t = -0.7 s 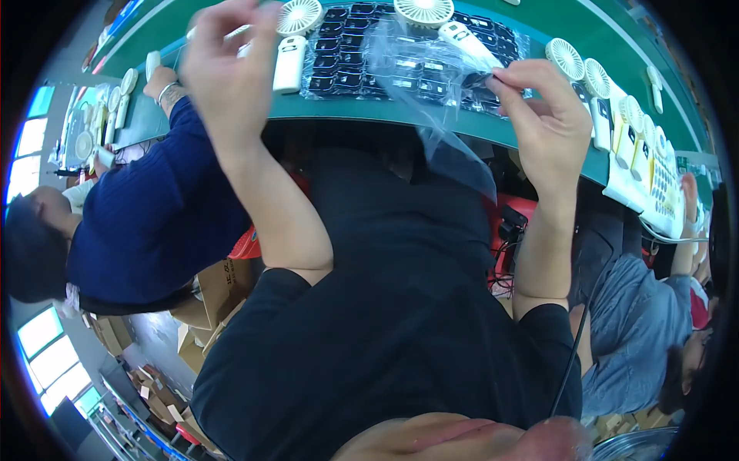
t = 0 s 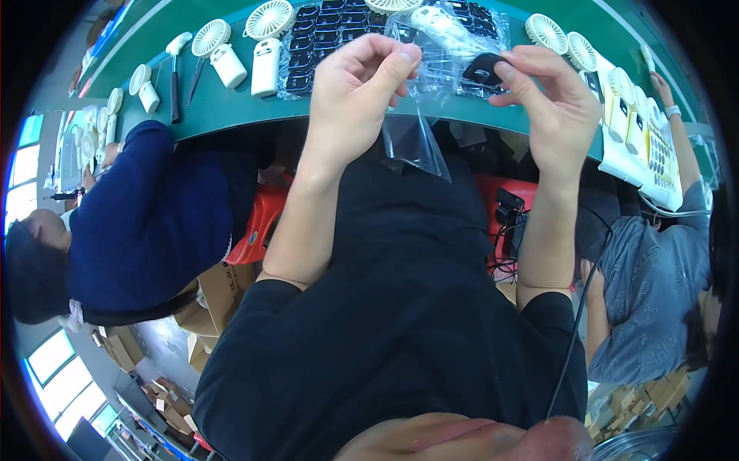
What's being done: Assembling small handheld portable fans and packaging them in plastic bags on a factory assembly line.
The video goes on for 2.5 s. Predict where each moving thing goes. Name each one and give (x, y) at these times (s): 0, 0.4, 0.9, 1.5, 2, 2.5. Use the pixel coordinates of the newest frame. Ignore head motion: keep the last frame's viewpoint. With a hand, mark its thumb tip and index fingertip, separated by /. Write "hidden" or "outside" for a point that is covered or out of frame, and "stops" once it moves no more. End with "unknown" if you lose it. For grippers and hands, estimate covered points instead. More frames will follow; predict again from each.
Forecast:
clear plastic film: (421, 98) (420, 109) (427, 139) (414, 135) (432, 161) (393, 151)
small black display panel: (484, 70) (457, 90) (407, 134) (454, 121) (571, 105) (567, 118)
left hand: (416, 58)/(420, 60) (446, 62)/(441, 79) (397, 108)/(411, 121) (411, 131)/(414, 138) (401, 127)/(410, 147) (388, 151)/(377, 139)
right hand: (510, 70)/(509, 58) (479, 91)/(476, 79) (503, 105)/(514, 74) (469, 123)/(456, 117) (571, 105)/(558, 104) (571, 114)/(569, 133)

